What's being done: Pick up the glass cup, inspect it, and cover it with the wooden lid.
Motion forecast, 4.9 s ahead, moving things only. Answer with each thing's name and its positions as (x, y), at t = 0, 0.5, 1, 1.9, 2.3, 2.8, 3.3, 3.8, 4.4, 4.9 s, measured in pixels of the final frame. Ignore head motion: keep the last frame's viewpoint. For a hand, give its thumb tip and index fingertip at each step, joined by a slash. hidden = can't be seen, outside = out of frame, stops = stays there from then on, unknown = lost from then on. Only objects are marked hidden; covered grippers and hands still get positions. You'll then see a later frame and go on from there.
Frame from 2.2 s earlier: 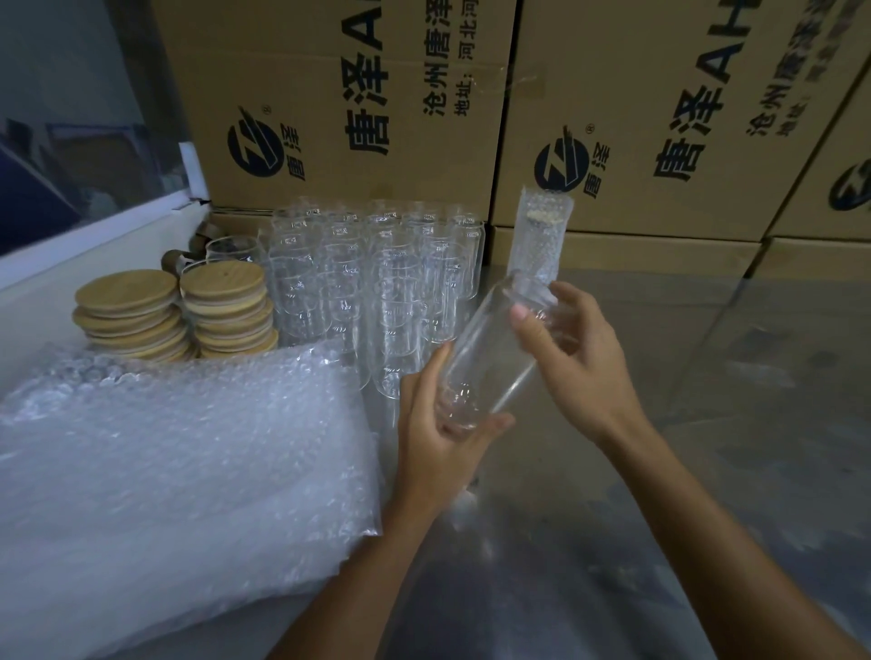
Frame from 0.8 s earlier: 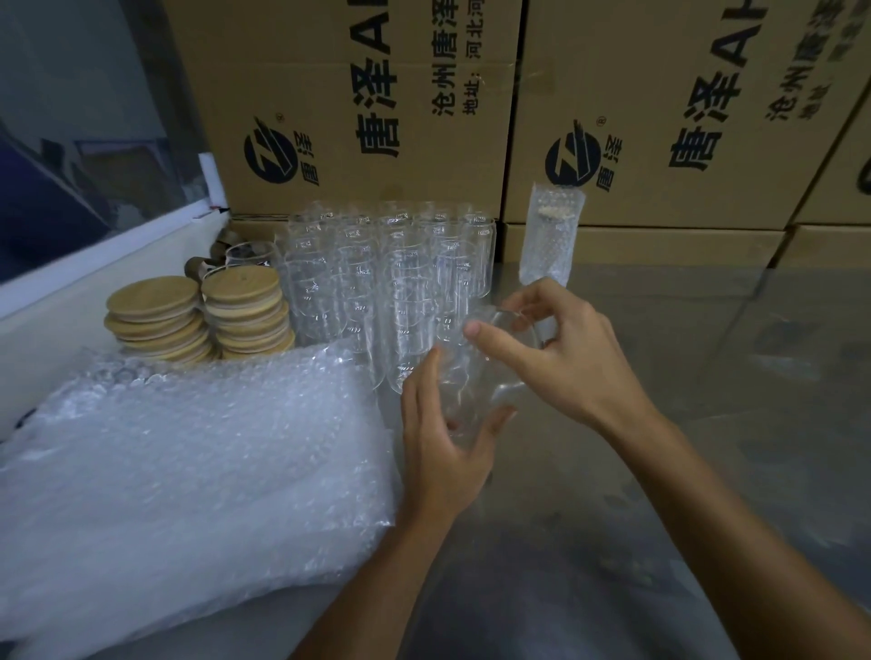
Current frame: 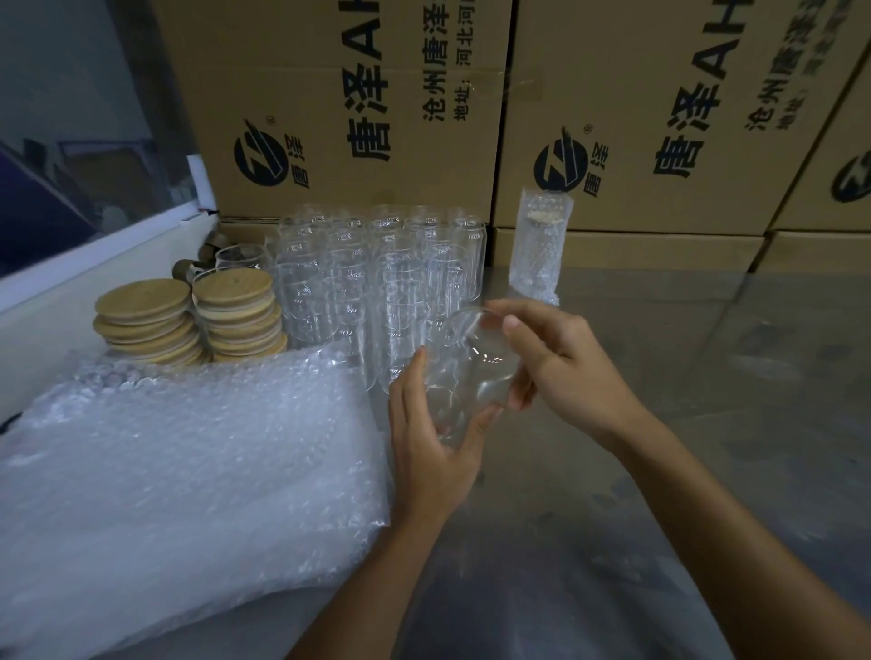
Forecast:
clear glass cup: (471, 370) (490, 375) (529, 376) (519, 352) (521, 351) (528, 345) (525, 344) (524, 345) (521, 343) (519, 350)
left hand: (492, 398)/(419, 345) (503, 410)/(438, 349) (534, 429)/(494, 339) (499, 362)/(482, 328) (516, 367)/(485, 359) (519, 353)/(496, 349) (489, 336)/(516, 370) (492, 344)/(514, 361) (528, 372)/(481, 330) (533, 360)/(480, 312)
right hand: (506, 316)/(487, 306) (531, 293)/(478, 340) (557, 358)/(523, 344) (544, 277)/(502, 292) (534, 277)/(518, 273) (543, 274)/(528, 277) (529, 277)/(521, 277) (527, 277)/(523, 275) (559, 284)/(527, 273) (563, 300)/(513, 304)

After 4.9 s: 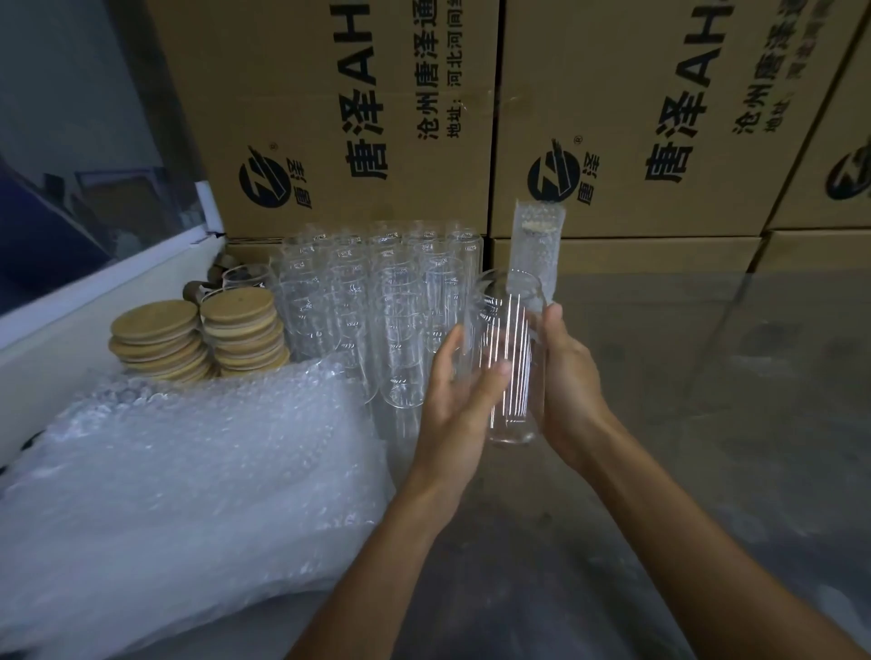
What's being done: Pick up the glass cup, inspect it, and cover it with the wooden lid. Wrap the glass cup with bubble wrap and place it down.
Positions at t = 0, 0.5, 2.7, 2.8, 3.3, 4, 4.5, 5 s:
clear glass cup: (509, 357) (491, 369) (450, 404) (453, 401) (452, 398) (453, 397) (459, 397) (464, 401)
round wooden lid: (237, 305) (237, 305) (350, 277) (393, 293) (447, 338) (451, 339) (460, 339) (463, 341)
bubble wrap bag: (272, 475) (272, 475) (272, 475) (272, 475) (272, 475) (272, 475) (272, 475) (309, 485)
left hand: (520, 365)/(470, 321) (540, 418)/(466, 339) (475, 420)/(451, 379) (483, 421)/(445, 381) (490, 426)/(424, 371) (487, 432)/(412, 373) (400, 317)/(413, 320) (350, 405)/(319, 429)
right hand: (550, 307)/(502, 312) (484, 335)/(506, 300) (327, 290)/(338, 263) (368, 308)/(378, 281) (424, 349)/(427, 329) (417, 357)/(445, 321) (427, 394)/(464, 343) (435, 433)/(466, 376)

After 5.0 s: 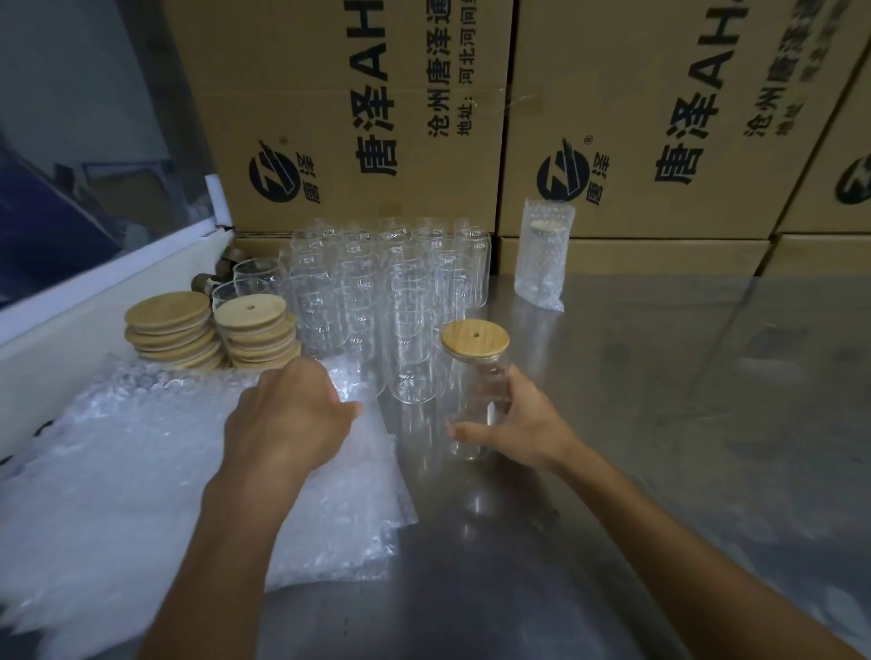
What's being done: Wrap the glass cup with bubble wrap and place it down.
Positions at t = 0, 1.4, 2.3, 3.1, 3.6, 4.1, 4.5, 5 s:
clear glass cup: (474, 397) (550, 357) (533, 375) (499, 398) (483, 396) (486, 397) (479, 400) (486, 410)
round wooden lid: (474, 337) (593, 344) (554, 335) (501, 343) (480, 351) (483, 351) (477, 348) (492, 361)
bubble wrap bag: (320, 476) (444, 429) (478, 448) (481, 447) (486, 403) (489, 400) (486, 403) (491, 414)
left hand: (363, 398)/(332, 421) (511, 396)/(515, 393) (464, 372)/(479, 377) (442, 374)/(450, 355) (443, 311)/(446, 288) (564, 407)/(458, 310) (510, 370)/(464, 328) (501, 363)/(491, 336)
right hand: (444, 429)/(475, 372) (567, 347)/(512, 381) (504, 434)/(516, 377) (535, 385)/(530, 366) (548, 318)/(541, 303) (556, 327)/(539, 309) (512, 396)/(526, 313) (533, 343)/(529, 347)

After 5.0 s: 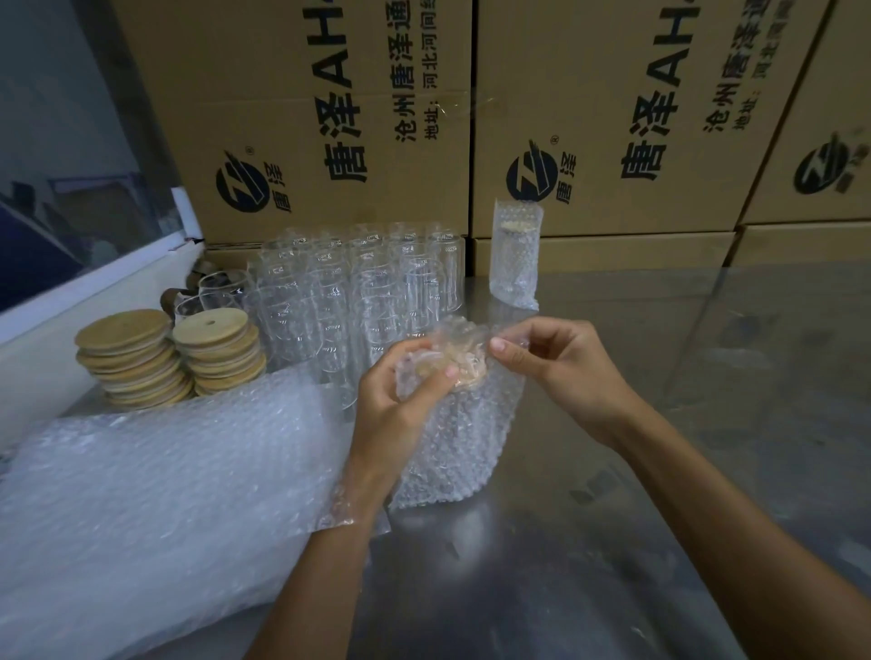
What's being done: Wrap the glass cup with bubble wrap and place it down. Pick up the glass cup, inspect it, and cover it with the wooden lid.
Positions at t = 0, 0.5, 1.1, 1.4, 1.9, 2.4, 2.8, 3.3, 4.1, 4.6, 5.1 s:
clear glass cup: (449, 415) (448, 410) (468, 403) (473, 406) (477, 408) (496, 386) (573, 303) (576, 258) (563, 256) stops
round wooden lid: (453, 366) (450, 356) (469, 348) (477, 353) (480, 355) (500, 332) (585, 267) (583, 223) (565, 225) stops
bubble wrap bag: (452, 419) (450, 410) (469, 403) (471, 403) (474, 404) (487, 384) (572, 301) (577, 252) (563, 250) stops
clear glass cup: (446, 274) (446, 274) (446, 274) (446, 274) (446, 274) (446, 274) (446, 274) (446, 274) (446, 274) (448, 270) (465, 262)
left hand: (462, 367)/(452, 341) (441, 329)/(436, 323) (421, 363)/(418, 340) (465, 380)/(416, 324) (490, 392)/(445, 334) (480, 360)/(444, 329) (491, 428)/(474, 412) (495, 439)/(479, 417) stops
right hand: (493, 346)/(489, 350) (473, 400)/(489, 408) (448, 388)/(467, 345) (487, 382)/(472, 345) (507, 386)/(487, 340) (472, 447)/(487, 377) (533, 339)/(574, 317) (552, 276)/(590, 269) (544, 243)/(589, 224) (434, 260)/(433, 234) (464, 243)/(461, 235)

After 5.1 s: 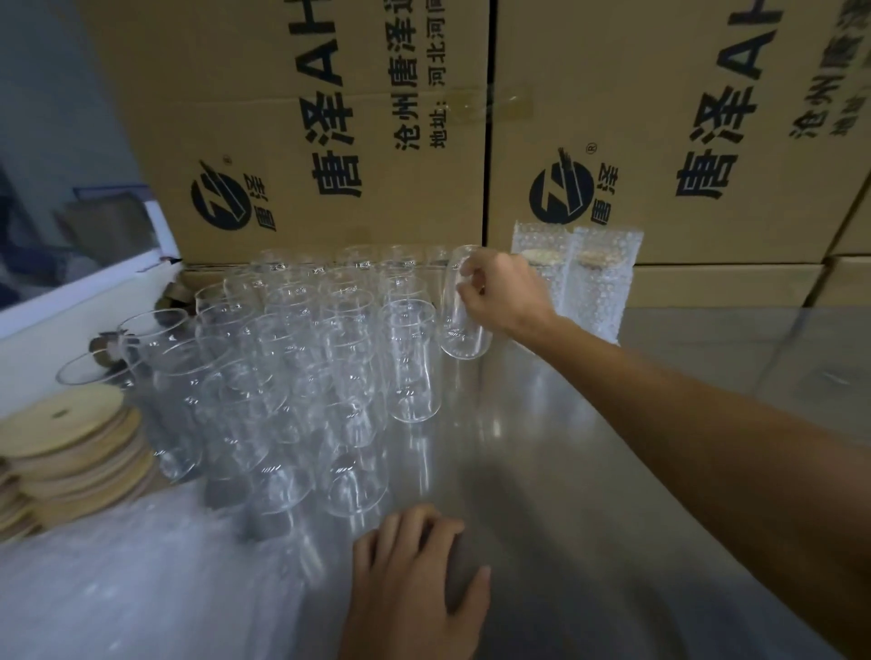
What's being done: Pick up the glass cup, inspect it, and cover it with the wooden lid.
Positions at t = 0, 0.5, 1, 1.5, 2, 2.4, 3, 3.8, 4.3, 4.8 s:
clear glass cup: (468, 305) (493, 392) (414, 496) (416, 502) (390, 494) (408, 498) (436, 504) (457, 486) (457, 478) (445, 482)
left hand: (491, 581)/(472, 546) (486, 557)/(438, 494) (473, 579)/(408, 485) (457, 575)/(398, 485) (440, 566)/(382, 478) (442, 573)/(389, 485) (477, 598)/(404, 477) (412, 430)/(509, 498) (413, 450)/(469, 515) (394, 438)/(465, 503)
right hand: (467, 280)/(464, 270) (480, 324)/(487, 333) (356, 453)/(381, 462) (369, 416)/(403, 451) (369, 552)/(371, 430) (337, 487)/(394, 440) (416, 416)/(439, 423) (457, 452)/(434, 388) (388, 547)/(439, 414) (396, 518)/(432, 394)

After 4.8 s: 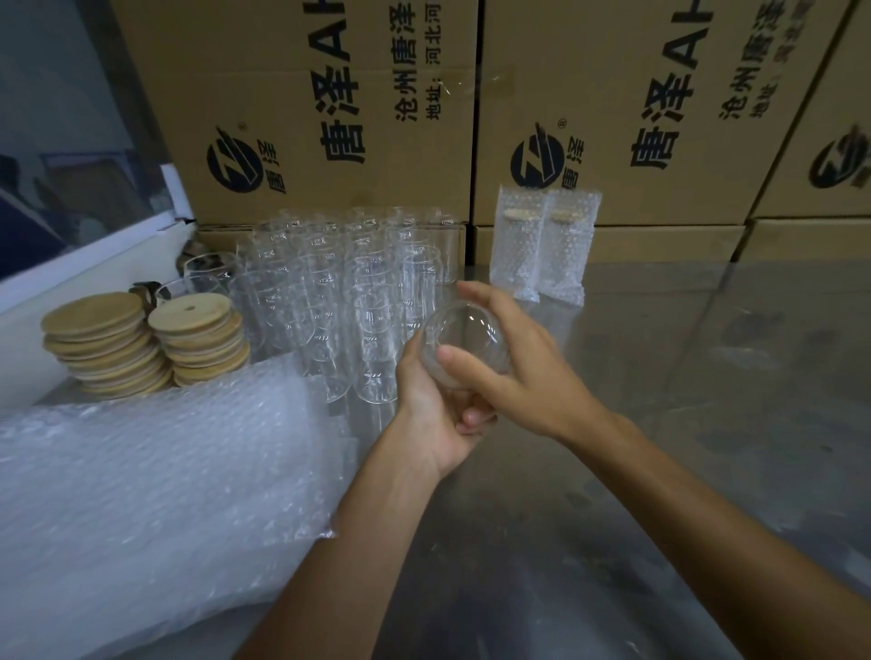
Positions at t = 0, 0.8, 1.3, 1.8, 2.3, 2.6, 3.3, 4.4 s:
clear glass cup: (465, 346) (477, 349) (475, 346) (478, 338) (474, 346) (480, 341) (478, 341) (435, 367)
left hand: (427, 325)/(478, 359) (474, 345)/(436, 289) (452, 338)/(447, 334) (481, 354)/(449, 348) (436, 350)/(480, 374) (479, 380)/(451, 382) (496, 394)/(462, 385) (479, 375)/(412, 323)
right hand: (445, 345)/(457, 287) (464, 303)/(498, 254) (469, 288)/(481, 269) (504, 270)/(495, 276) (474, 270)/(457, 298) (491, 264)/(482, 280) (530, 269)/(492, 277) (465, 353)/(456, 321)

